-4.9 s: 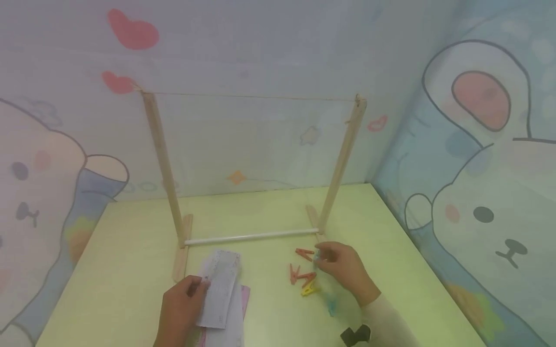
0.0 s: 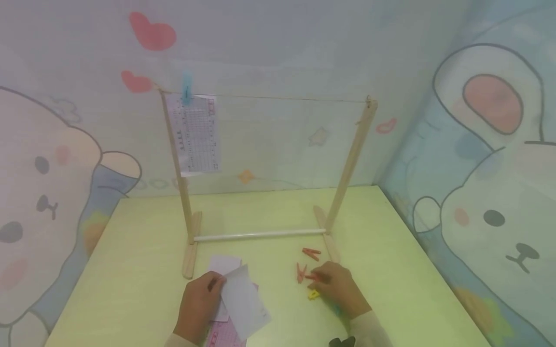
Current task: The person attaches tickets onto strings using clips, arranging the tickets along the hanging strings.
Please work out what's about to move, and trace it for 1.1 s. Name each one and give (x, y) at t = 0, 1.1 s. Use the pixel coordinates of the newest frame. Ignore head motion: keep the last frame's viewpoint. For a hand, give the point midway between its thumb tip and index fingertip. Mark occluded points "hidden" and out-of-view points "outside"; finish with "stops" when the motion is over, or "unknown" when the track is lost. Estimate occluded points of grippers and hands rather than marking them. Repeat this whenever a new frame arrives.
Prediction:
plain white ticket: (245, 301) (241, 286)
right hand: (307, 273) (307, 262)

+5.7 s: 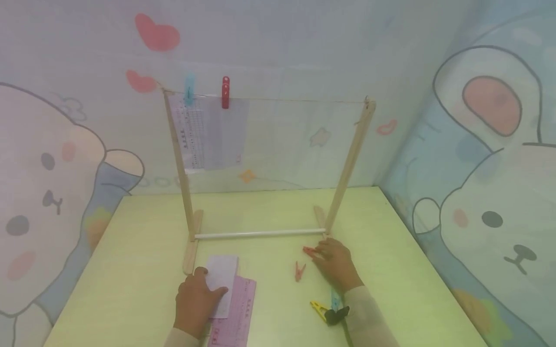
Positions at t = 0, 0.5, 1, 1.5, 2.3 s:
plain white ticket: (221, 282) (221, 282) (219, 277) (229, 252) hidden
red clip: (311, 253) (314, 246) (315, 245) (311, 228) hidden
left hand: (219, 274) (211, 267) (211, 264) (218, 242) unknown
right hand: (308, 249) (311, 245) (314, 243) (311, 223) unknown

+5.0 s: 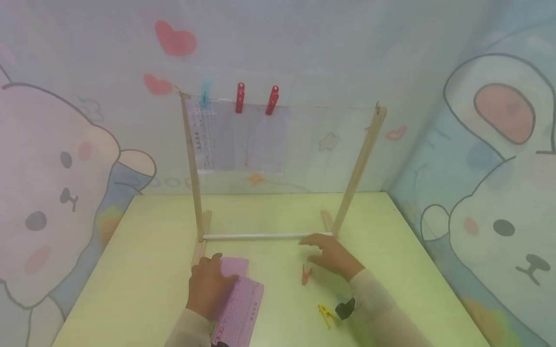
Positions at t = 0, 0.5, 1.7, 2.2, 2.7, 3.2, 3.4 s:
plain pink ticket: (228, 275) (230, 274) (227, 268) (231, 242) (275, 182) (299, 154) hidden
red clip: (306, 275) (302, 274) (301, 272) (312, 251) (326, 161) (318, 107) hidden
left hand: (231, 258) (230, 264) (217, 256) (220, 233) (262, 175) (284, 147) unknown
right hand: (302, 244) (299, 263) (303, 262) (310, 242) (327, 161) (323, 107) unknown

